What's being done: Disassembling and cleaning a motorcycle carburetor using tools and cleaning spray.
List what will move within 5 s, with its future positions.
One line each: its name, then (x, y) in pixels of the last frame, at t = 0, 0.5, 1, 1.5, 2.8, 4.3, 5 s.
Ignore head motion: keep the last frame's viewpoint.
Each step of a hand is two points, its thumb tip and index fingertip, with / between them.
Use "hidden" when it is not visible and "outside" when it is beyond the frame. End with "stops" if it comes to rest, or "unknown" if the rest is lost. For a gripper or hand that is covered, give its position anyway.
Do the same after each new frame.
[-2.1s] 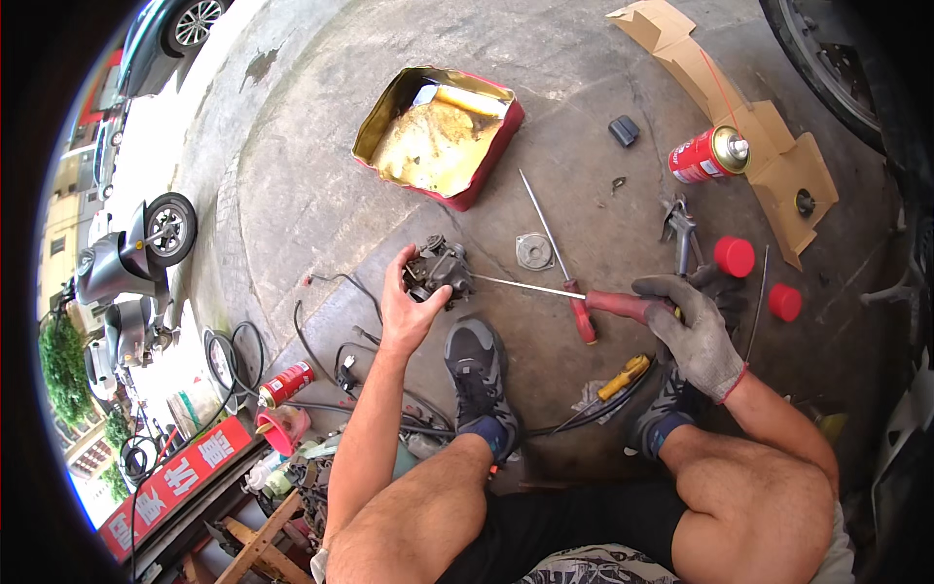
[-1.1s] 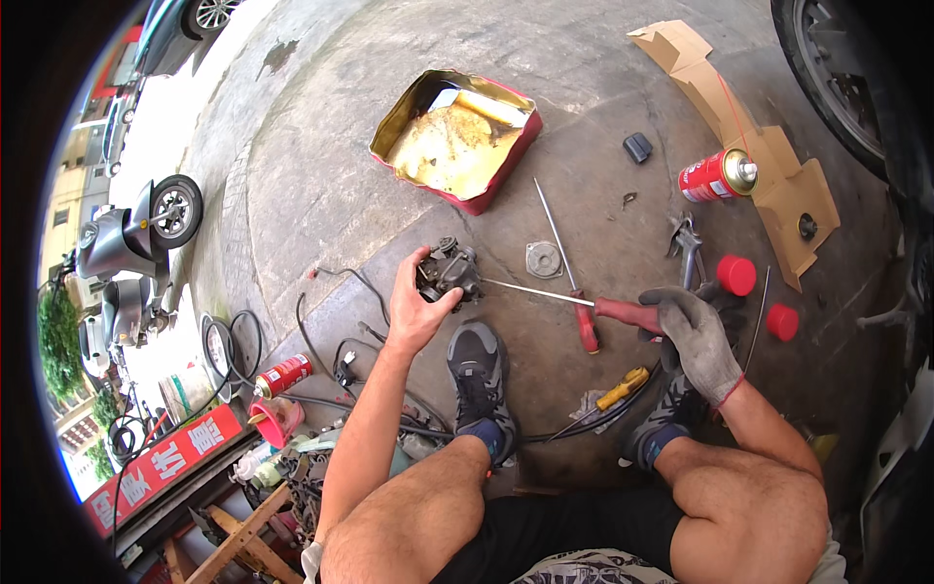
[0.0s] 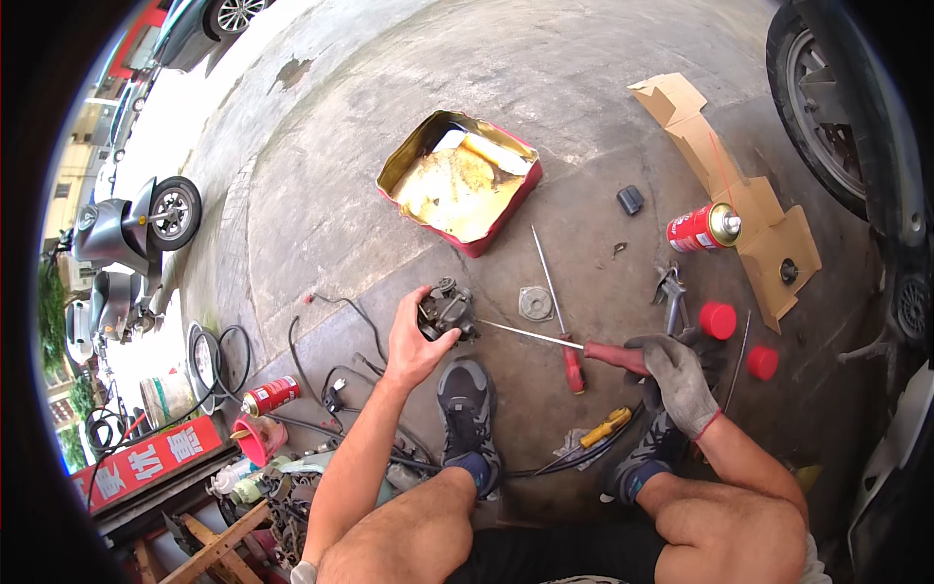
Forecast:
right hand: (638, 366)/(632, 349) (645, 355)/(635, 342) (641, 355)/(627, 354) (646, 362)/(635, 348) (640, 365)/(633, 350) (643, 369)/(638, 336) (648, 350)/(632, 337)

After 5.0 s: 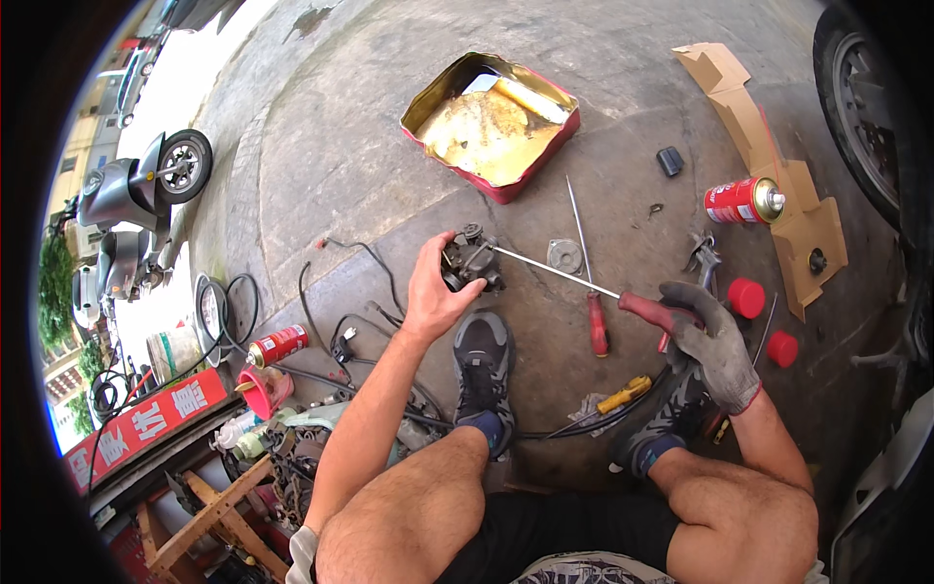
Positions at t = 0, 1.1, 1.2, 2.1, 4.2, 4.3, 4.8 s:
right hand: (682, 320)/(666, 304) (701, 295)/(681, 284) (702, 292)/(684, 282) (691, 299)/(678, 279) (697, 288)/(680, 279) (690, 301)/(672, 295) (677, 319)/(674, 290)

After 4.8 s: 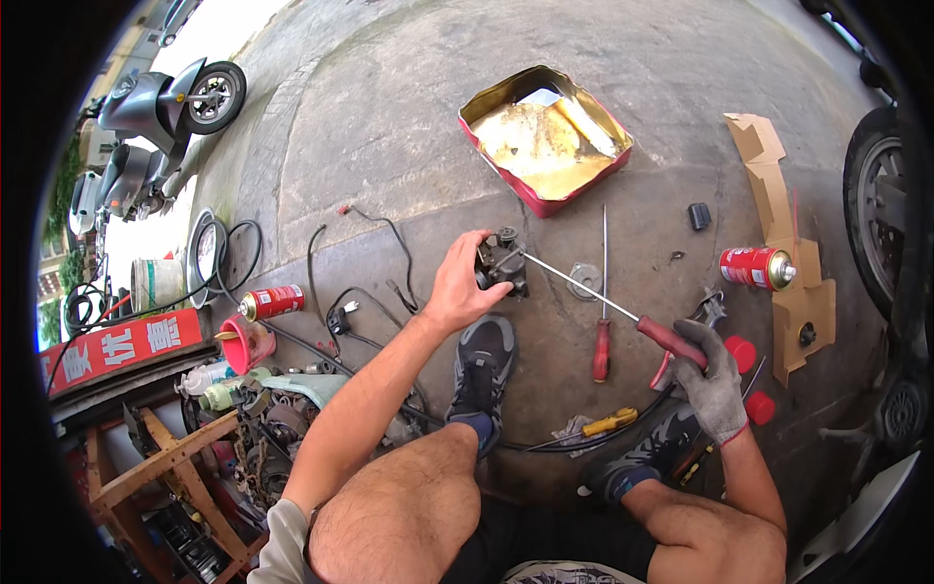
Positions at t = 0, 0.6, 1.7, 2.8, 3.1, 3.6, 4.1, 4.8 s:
long red-handled screwdriver: (616, 307) (625, 315) (601, 335) (604, 335) (609, 332) (607, 335) stops
right hand: (682, 359)/(683, 332) (688, 378)/(690, 348) (669, 393)/(673, 357) (682, 380)/(679, 350) (697, 368)/(683, 345) (687, 375)/(683, 344) (681, 385)/(681, 352) (682, 386)/(678, 355)

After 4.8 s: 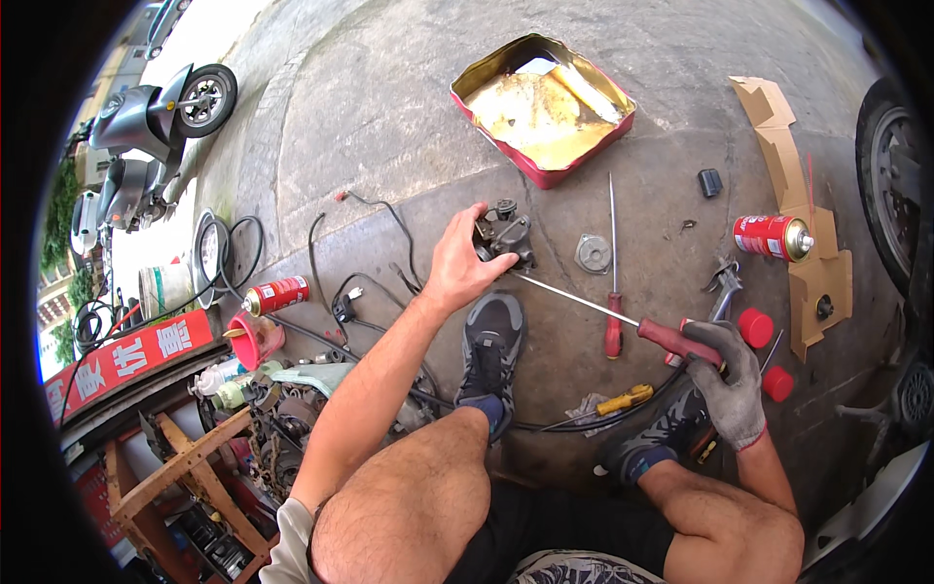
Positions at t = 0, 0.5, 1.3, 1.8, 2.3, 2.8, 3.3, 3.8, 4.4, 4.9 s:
right hand: (698, 363)/(693, 331) (701, 354)/(693, 333) (703, 353)/(691, 332) (699, 354)/(692, 329) (685, 355)/(676, 332) (678, 364)/(676, 336) (675, 367)/(679, 334) (687, 361)/(676, 347) (680, 369)/(680, 327) (664, 362)/(661, 327)

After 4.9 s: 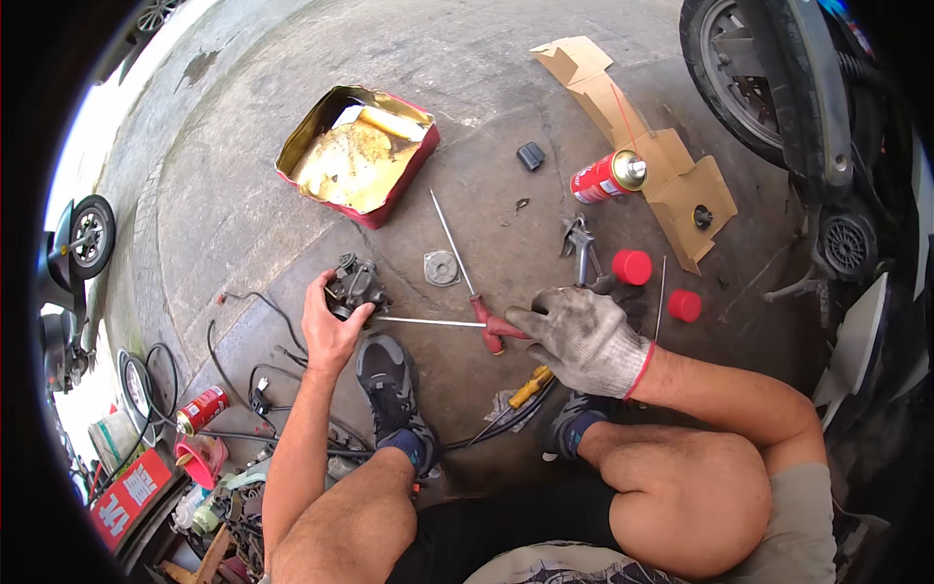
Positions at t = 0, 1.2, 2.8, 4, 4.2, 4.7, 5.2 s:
long red-handled screwdriver: (473, 324) (477, 317) (476, 311) (470, 276) (470, 276) (468, 272) (465, 258)
right hand: (533, 340)/(516, 310) (539, 334)/(525, 306) (532, 327)/(519, 301) (534, 301)/(527, 271) (534, 301)/(527, 270) (536, 294)/(523, 262) (533, 273)/(519, 244)

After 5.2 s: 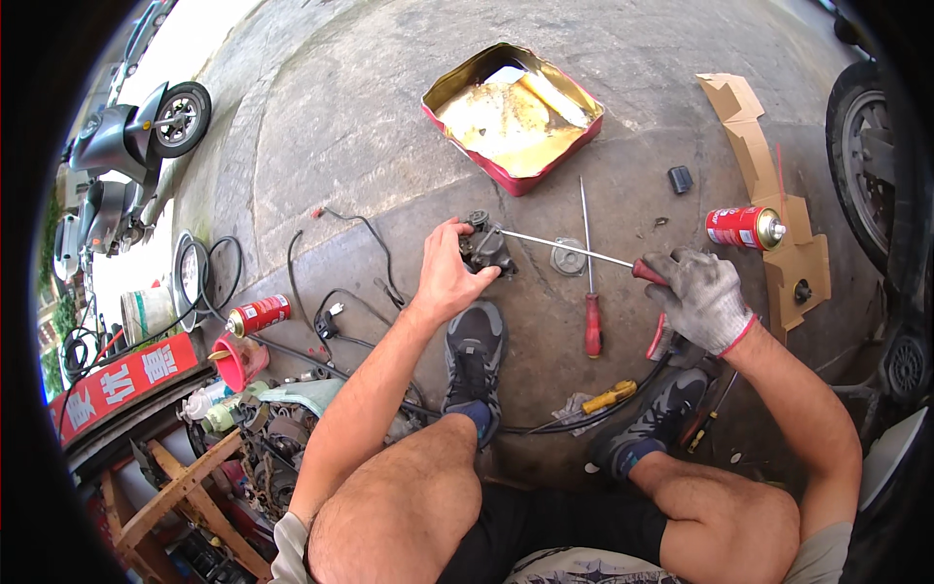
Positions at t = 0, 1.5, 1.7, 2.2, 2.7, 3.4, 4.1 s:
long red-handled screwdriver: (600, 255) (603, 251) (601, 253) (600, 252) (600, 253) (590, 292) (586, 293)
right hand: (659, 292)/(655, 260) (661, 287)/(654, 253) (657, 289)/(653, 256) (657, 288)/(655, 256) (654, 287)/(658, 258) (652, 332)/(653, 300) (650, 336)/(649, 304)

